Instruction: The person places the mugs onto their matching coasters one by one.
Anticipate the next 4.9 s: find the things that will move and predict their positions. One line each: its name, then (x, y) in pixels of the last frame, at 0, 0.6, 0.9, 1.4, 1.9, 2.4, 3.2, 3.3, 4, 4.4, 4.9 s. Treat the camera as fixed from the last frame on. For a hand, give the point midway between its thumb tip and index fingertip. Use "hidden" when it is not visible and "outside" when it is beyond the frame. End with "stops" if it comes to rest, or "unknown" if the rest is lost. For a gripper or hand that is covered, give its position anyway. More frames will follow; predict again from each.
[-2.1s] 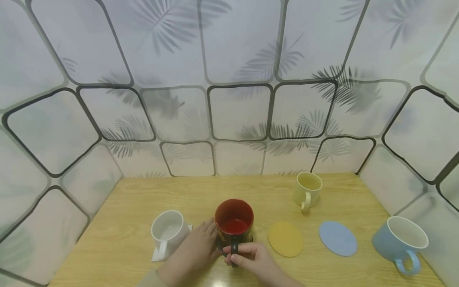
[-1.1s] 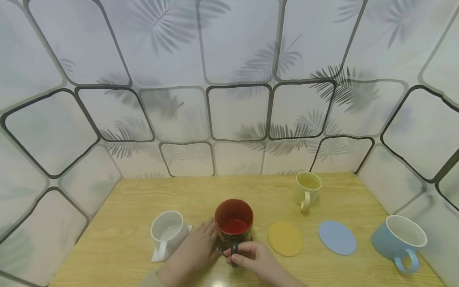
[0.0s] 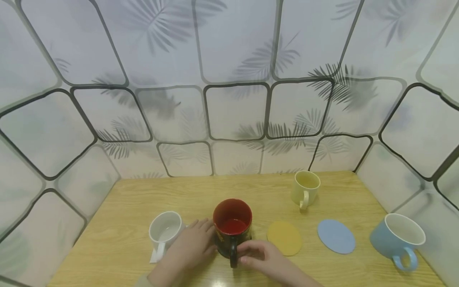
left hand: (218, 235) (213, 227) (212, 223) (212, 219) (215, 216) (227, 219) (244, 226) (246, 227) (261, 233) (267, 237) (280, 244)
right hand: (237, 255) (245, 246) (248, 241) (257, 232) (267, 224) (275, 217) (289, 209) (291, 209) (311, 200) (318, 200) (322, 201)

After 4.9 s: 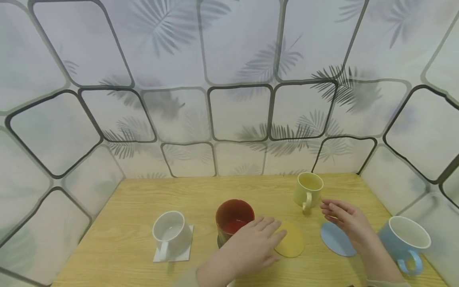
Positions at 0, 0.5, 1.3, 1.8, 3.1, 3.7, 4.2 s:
left hand: (282, 245) (291, 251) (289, 252) (284, 250) (279, 242) stops
right hand: (325, 202) (325, 203) (325, 202) (324, 202) (309, 202) (304, 202) (303, 201)

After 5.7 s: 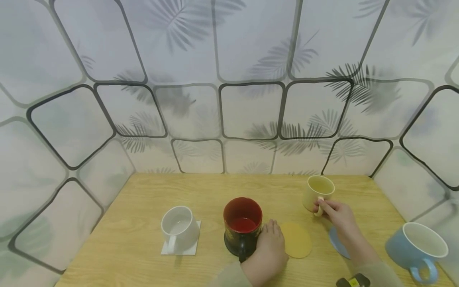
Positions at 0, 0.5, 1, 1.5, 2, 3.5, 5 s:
yellow mug: (318, 195) (316, 196) (315, 197) (313, 201) (311, 205) (299, 222) (298, 226)
right hand: (313, 202) (315, 203) (314, 207) (313, 212) (312, 218) (303, 237) (296, 244)

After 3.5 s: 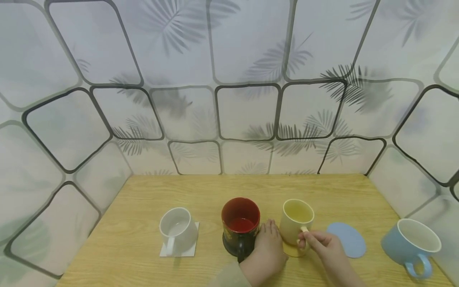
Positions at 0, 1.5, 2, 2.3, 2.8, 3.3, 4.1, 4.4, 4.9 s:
right hand: (301, 236) (294, 243) (294, 243) (293, 245) (297, 246) (301, 246) (309, 247) (312, 245) (319, 242)

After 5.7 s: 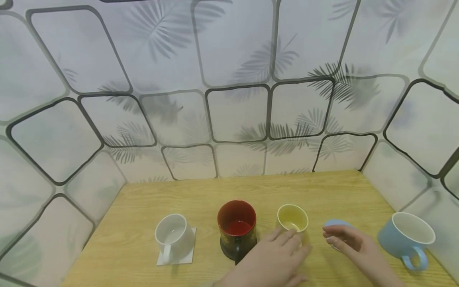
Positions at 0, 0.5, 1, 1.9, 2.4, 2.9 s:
left hand: (309, 261) (323, 266) (331, 269) (339, 270) (341, 267) (347, 264)
right hand: (326, 233) (334, 230) (348, 228) (371, 226) (387, 226) (402, 229)

